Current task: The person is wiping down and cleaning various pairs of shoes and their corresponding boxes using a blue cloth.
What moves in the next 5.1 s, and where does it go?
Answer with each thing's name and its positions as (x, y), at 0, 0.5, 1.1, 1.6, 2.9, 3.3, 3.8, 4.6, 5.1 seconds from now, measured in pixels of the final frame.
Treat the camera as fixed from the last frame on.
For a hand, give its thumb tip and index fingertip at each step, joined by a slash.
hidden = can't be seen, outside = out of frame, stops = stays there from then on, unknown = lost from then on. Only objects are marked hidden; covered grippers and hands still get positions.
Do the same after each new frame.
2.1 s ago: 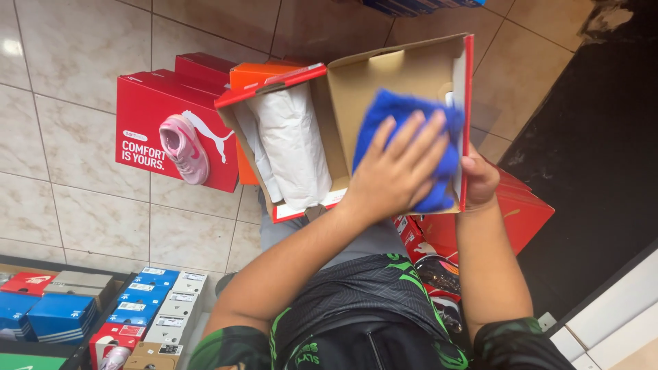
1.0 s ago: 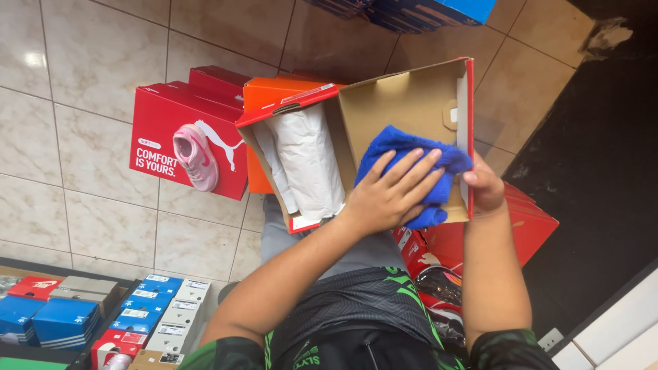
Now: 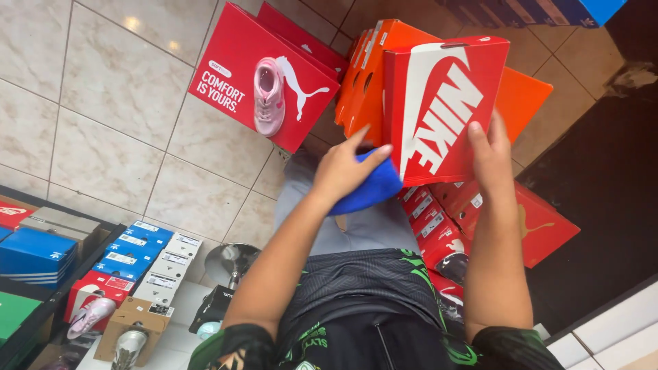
blue cloth: (370, 185) (352, 191) (300, 133) (287, 152) (592, 42) outside outside (364, 67) (318, 75)
red Nike shoebox: (444, 111) (440, 106) (427, 110) (431, 102) outside outside outside outside outside
pink sneaker: (269, 97) (269, 97) (290, 87) (282, 87) outside outside outside hidden hidden
red Puma shoebox: (263, 80) (263, 80) (263, 80) (263, 80) (263, 80) (263, 80) (263, 80) (263, 80) (287, 22)
left hand: (387, 148)/(367, 129) (372, 148)/(368, 118) (305, 105)/(267, 93) (290, 118)/(262, 105) outside outside outside (343, 39)/(361, 7) outside
right hand: (463, 124)/(477, 99) (449, 156)/(466, 109) (440, 157)/(452, 113) (438, 153)/(463, 112) (630, 10)/outside outside outside (335, 137)/(346, 90) (320, 78)/(336, 72)

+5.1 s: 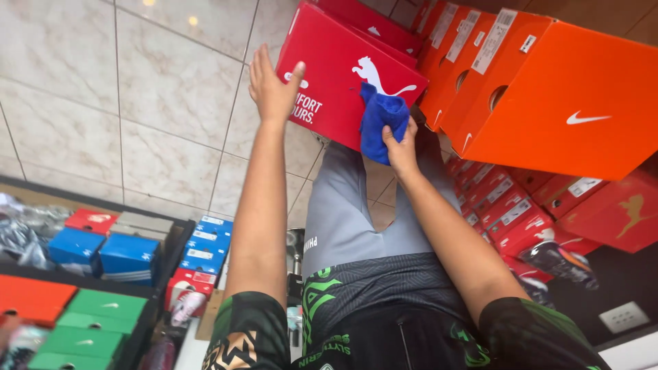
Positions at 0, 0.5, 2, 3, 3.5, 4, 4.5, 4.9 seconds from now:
blue cloth: (382, 121) (366, 121) (611, 141) (605, 130) (576, 111) (517, 109) (540, 92) (615, 111)
red Puma shoebox: (347, 80) (336, 87) (531, 133) (537, 127) (538, 131) (543, 130) (535, 117) (529, 120)
left hand: (301, 63)/(262, 45) (303, 64)/(292, 55) (504, 149)/(458, 128) (467, 124)/(464, 88) (449, 114)/(457, 97) (450, 123)/(461, 102) (441, 124)/(452, 92) (428, 119)/(439, 94)
right hand: (386, 127)/(400, 113) (368, 122)/(381, 118) (643, 141)/(634, 134) (546, 159)/(608, 107) (527, 140)/(576, 87) (474, 147)/(502, 95) (489, 126)/(525, 72) (559, 134)/(607, 89)

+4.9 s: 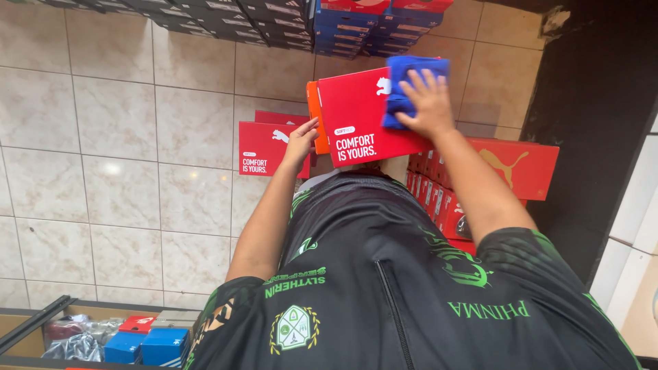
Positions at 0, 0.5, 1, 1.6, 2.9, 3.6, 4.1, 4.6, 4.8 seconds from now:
blue cloth: (415, 91) (342, 127) (378, 123) (416, 122) (405, 80) (394, 79) (345, 88) (338, 88) (340, 86)
red Puma shoebox: (380, 115) (383, 110) (386, 110) (383, 110) (383, 115) (379, 133) (387, 130) stops
left hand: (315, 131)/(317, 116) (316, 135)/(323, 119) (325, 125)/(327, 112) (321, 127)/(324, 117) (309, 134)/(313, 128) (332, 130)/(315, 125) (335, 128)/(318, 123) stops
right hand: (398, 116)/(401, 82) (339, 156)/(327, 128) (367, 152)/(364, 120) (395, 145)/(400, 113) (385, 101)/(393, 71) (386, 73)/(395, 70) (326, 87)/(340, 89) (321, 87)/(334, 87) (325, 85)/(334, 84)

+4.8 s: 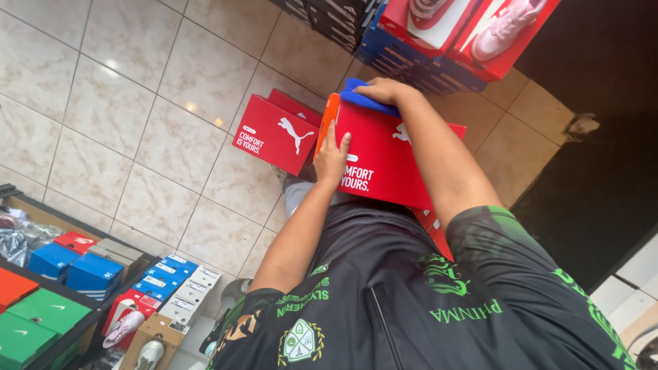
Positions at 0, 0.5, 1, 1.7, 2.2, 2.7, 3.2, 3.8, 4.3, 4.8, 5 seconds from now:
blue cloth: (366, 97) (369, 100) (432, 116) (437, 117) (383, 96) (433, 118) (397, 128) (371, 129) (384, 115) (427, 136) (384, 125)
red Puma shoebox: (395, 156) (390, 160) (389, 156) (384, 155) (386, 151) (384, 152) (380, 157) (392, 164) (387, 152) (370, 144) (376, 148)
left hand: (347, 135)/(334, 122) (343, 138)/(329, 125) (341, 136)/(328, 123) (339, 136)/(326, 122) (342, 130)/(326, 120) (344, 132)/(331, 116) (320, 132)/(323, 120) (322, 158)/(331, 144) (292, 155)/(300, 139) (308, 161)/(316, 148) (312, 165)/(316, 148)
right hand: (353, 90)/(361, 92) (355, 95)/(364, 98) (415, 109)/(424, 114) (417, 113)/(425, 119) (372, 90)/(377, 91) (408, 136)/(420, 113) (369, 149)/(379, 116) (346, 146)/(356, 113) (356, 127)/(371, 97) (400, 143)/(422, 124) (354, 128)/(376, 106)

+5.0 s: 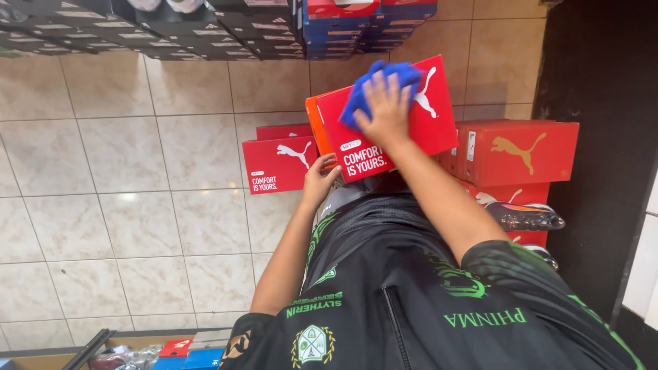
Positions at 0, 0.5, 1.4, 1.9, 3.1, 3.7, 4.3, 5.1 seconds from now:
blue cloth: (380, 95) (409, 78) (404, 132) (373, 150) (433, 98) (437, 82) (439, 72) (455, 108)
red Puma shoebox: (387, 119) (382, 123) (382, 120) (384, 119) (373, 122) (378, 127) (380, 124) (385, 125)
left hand: (341, 168)/(334, 152) (342, 170)/(330, 151) (342, 172)/(328, 149) (342, 170)/(329, 148) (357, 164)/(316, 147) (357, 167)/(318, 150) (362, 165)/(320, 147) (365, 167)/(323, 148)
right hand: (357, 114)/(364, 83) (378, 97)/(393, 67) (390, 162)/(384, 129) (371, 182)/(357, 156) (426, 81)/(418, 88) (431, 64)/(420, 84) (432, 54)/(424, 78) (444, 86)/(433, 108)

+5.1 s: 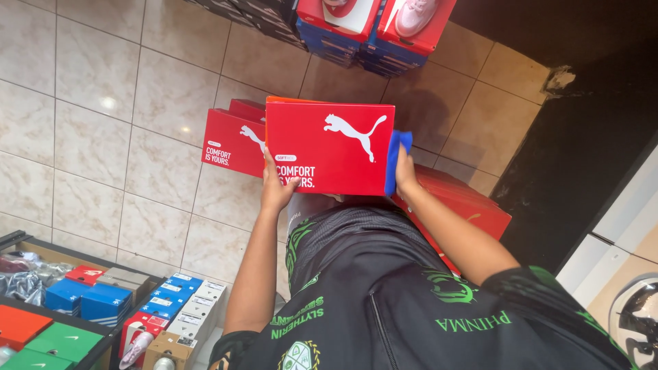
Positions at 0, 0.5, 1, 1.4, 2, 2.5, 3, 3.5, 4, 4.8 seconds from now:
blue cloth: (397, 159) (397, 113) (396, 195) (359, 120) (385, 110) (350, 106) (310, 153) (317, 147) (284, 132) (282, 155)
red Puma shoebox: (329, 149) (326, 150) (329, 144) (341, 145) (336, 141) (334, 138) (333, 132) (335, 132) (331, 136) (339, 140)
left hand: (298, 180)/(264, 147) (296, 180)/(262, 148) (297, 180)/(262, 145) (282, 173)/(279, 150) (283, 171)/(280, 149) (281, 167)/(279, 148) (279, 165)/(276, 145) (280, 164)/(278, 146) (298, 164)/(288, 136) (285, 156)/(289, 153)
right hand: (392, 136)/(380, 150) (394, 96)/(384, 110) (397, 171)/(393, 178) (331, 140)/(345, 112) (365, 119)/(381, 95) (329, 117)/(339, 91) (294, 176)/(292, 148) (294, 164)/(305, 137) (314, 135)/(310, 115) (319, 152)/(341, 121)

